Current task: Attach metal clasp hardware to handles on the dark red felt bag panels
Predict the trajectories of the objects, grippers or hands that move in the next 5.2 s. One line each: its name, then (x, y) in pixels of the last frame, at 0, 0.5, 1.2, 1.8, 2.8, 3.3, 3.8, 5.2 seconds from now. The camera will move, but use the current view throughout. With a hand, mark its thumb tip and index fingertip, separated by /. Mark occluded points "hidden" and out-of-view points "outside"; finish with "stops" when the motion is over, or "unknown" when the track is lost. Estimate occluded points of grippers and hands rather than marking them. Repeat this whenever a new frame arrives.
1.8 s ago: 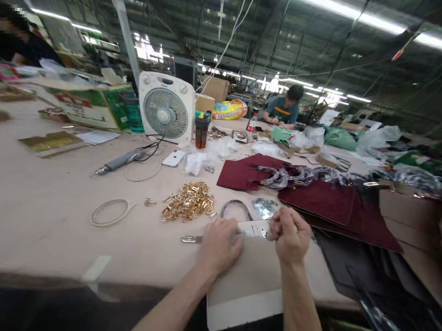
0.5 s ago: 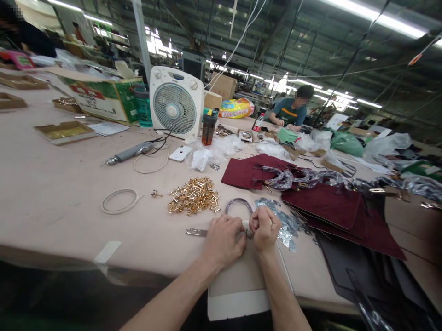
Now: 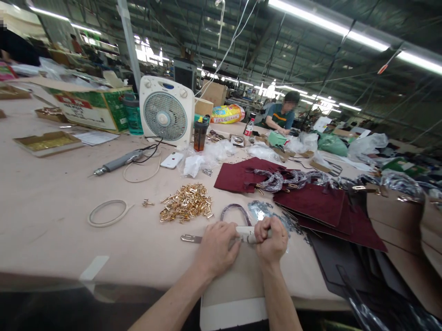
beige bag panel with handle: (238, 278) (237, 278) (236, 276) (242, 272) stops
pale cylindrical pressing tool: (254, 235) (244, 228) (243, 239) (244, 227) (242, 228) (240, 237) (237, 233) (238, 225)
right hand: (274, 218)/(266, 230) (248, 194)/(247, 206) (253, 231)/(249, 245) (254, 204)/(249, 217) (253, 208)/(251, 223) (254, 222)/(250, 239) (236, 208)/(236, 222) (245, 208)/(245, 226)

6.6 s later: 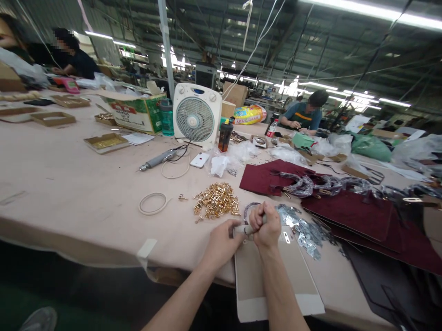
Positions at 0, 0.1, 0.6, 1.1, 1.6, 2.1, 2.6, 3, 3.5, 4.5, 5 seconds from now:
pale cylindrical pressing tool: (251, 228) (249, 229) (247, 229) (250, 235) (252, 245) (248, 234) (249, 237) (246, 237) (337, 266) stops
left hand: (241, 237)/(243, 225) (240, 238)/(243, 225) (239, 240)/(245, 226) (239, 240)/(245, 230) (238, 240)/(245, 228) (240, 239)/(248, 234) (238, 243)/(250, 236) (237, 243)/(249, 233) (238, 237)/(247, 225) (225, 239)/(231, 224) (131, 256)/(131, 258)
right hand: (267, 203)/(262, 216) (262, 202)/(257, 214) (254, 200)/(251, 212) (256, 219)/(254, 234) (265, 233)/(260, 248) (248, 215)/(247, 232) (251, 213)/(251, 232) (247, 212)/(248, 230) (372, 247)/(364, 261) (361, 265)/(355, 257) outside

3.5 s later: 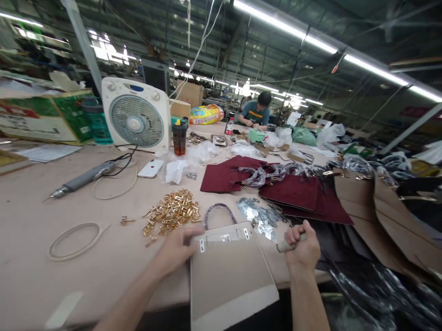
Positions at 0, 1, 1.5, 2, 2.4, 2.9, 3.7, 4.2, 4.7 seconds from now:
long strip of beige tape: (62, 314) (62, 314) (62, 314) (96, 322) outside (157, 323) (231, 313) outside (262, 327)
left hand: (195, 250)/(206, 232) (176, 259)/(181, 240) outside outside outside (146, 300)/(154, 299) (223, 329)/outside outside outside
right hand: (305, 222)/(302, 236) (299, 240)/(296, 234) outside outside outside outside outside/(266, 321) outside/(268, 325) outside

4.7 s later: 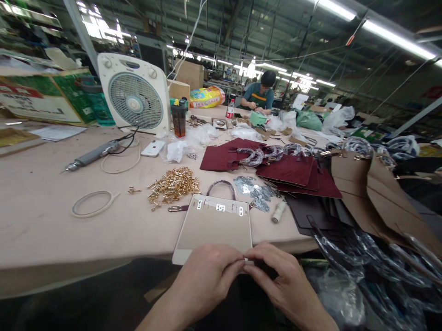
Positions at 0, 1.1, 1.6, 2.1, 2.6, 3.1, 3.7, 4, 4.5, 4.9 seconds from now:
long strip of beige tape: (244, 261) (221, 233) (220, 233) (225, 235) (222, 241) (192, 279) (187, 287) (181, 285) (209, 250) (210, 248)
left hand: (243, 262)/(246, 275) (226, 230)/(230, 235) (225, 231)/(230, 234) (229, 232)/(233, 229) (225, 245)/(228, 215) (217, 249)/(227, 220) (223, 244)/(224, 252) (219, 238)/(219, 246) (221, 249)/(225, 255) (221, 248)/(224, 253)
right hand: (250, 266)/(244, 265) (246, 204)/(245, 209) (241, 205)/(241, 210) (239, 208)/(240, 199) (241, 199)/(241, 201) (225, 245)/(217, 233) (228, 242)/(226, 247) (226, 246)/(222, 252) (225, 200)/(224, 203) (218, 202)/(216, 206)

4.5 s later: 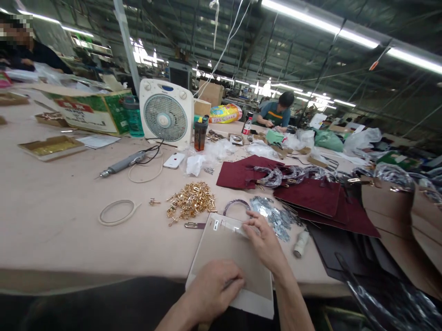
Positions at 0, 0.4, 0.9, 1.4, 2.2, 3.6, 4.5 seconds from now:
long strip of beige tape: (228, 284) (229, 281) (231, 277) (233, 273) (235, 276) hidden hidden
left hand: (242, 285)/(245, 293) (241, 284)/(244, 291) (241, 282)/(244, 289) (241, 265)/(243, 274) (234, 282)/(244, 247) (241, 298)/(246, 300) (235, 300)/(241, 303)
right hand: (247, 226)/(244, 229) (237, 226)/(235, 230) (237, 227)/(235, 229) (238, 222)/(238, 221) (245, 283)/(239, 268) (244, 227)/(243, 227) (217, 222)/(214, 223)

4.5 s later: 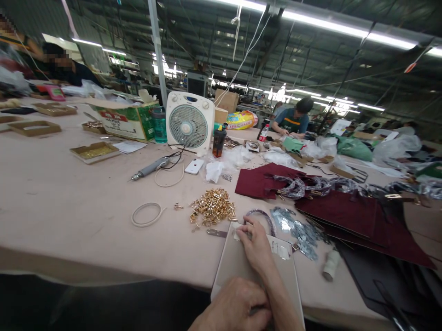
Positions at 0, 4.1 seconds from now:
beige bag panel with handle: (258, 274) (270, 282)
right hand: (240, 231)/(237, 232) (251, 292)/(264, 263)

